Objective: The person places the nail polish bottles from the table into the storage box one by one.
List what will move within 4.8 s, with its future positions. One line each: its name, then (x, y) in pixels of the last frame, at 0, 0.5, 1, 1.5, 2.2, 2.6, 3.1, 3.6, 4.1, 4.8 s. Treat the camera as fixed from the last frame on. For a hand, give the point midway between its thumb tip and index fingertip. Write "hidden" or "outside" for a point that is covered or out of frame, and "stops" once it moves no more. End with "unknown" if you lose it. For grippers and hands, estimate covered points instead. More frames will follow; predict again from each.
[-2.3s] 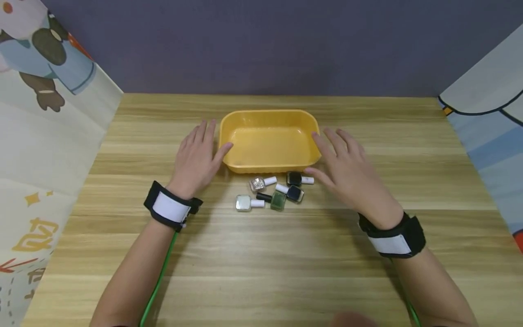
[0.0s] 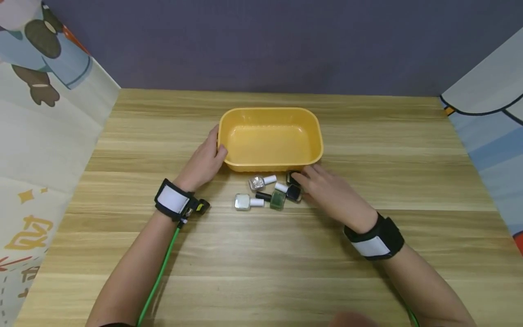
black nail polish bottle with white cap: (294, 177) (293, 178) (293, 179) (292, 181) (292, 183) (291, 181) (294, 176) (293, 166) (297, 159) (298, 153)
right hand: (302, 187) (300, 176) (299, 177) (297, 181) (301, 189) (302, 184) (305, 177) (306, 170) (310, 162) (310, 156)

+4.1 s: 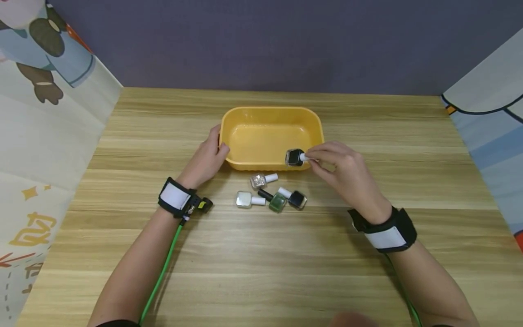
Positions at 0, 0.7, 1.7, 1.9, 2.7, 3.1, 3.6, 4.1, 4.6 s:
black nail polish bottle with white cap: (298, 157) (299, 152) (296, 153) (294, 152) (286, 152) stops
right hand: (311, 160) (311, 154) (305, 150) (303, 149) (296, 154) (296, 153) (295, 150) (300, 146) (292, 158)

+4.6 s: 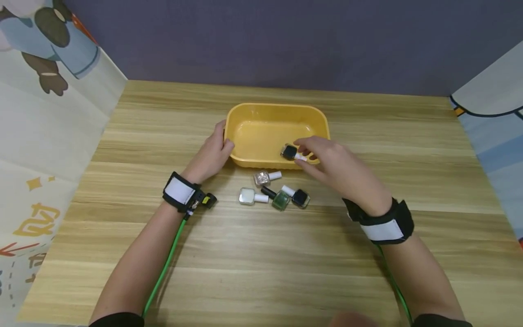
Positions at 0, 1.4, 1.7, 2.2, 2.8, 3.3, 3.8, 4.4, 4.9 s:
green nail polish bottle with black cap: (278, 198) (278, 198) (276, 198) (275, 198) (275, 198) (274, 195) (273, 192) (274, 186) (273, 179)
right hand: (298, 156) (274, 200) (274, 202) (276, 203) (278, 203) (278, 200) (277, 195) (278, 190) (278, 183)

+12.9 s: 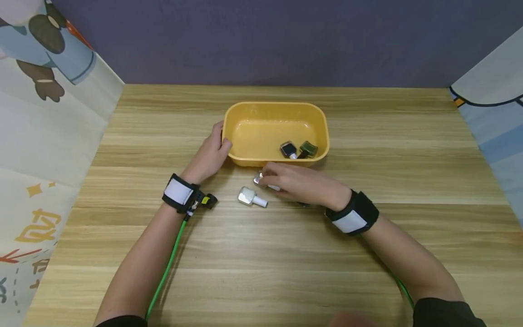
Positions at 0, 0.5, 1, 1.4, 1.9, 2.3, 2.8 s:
right hand: (268, 188) (268, 189) (268, 187) (270, 188) (274, 188) (277, 184) (282, 179)

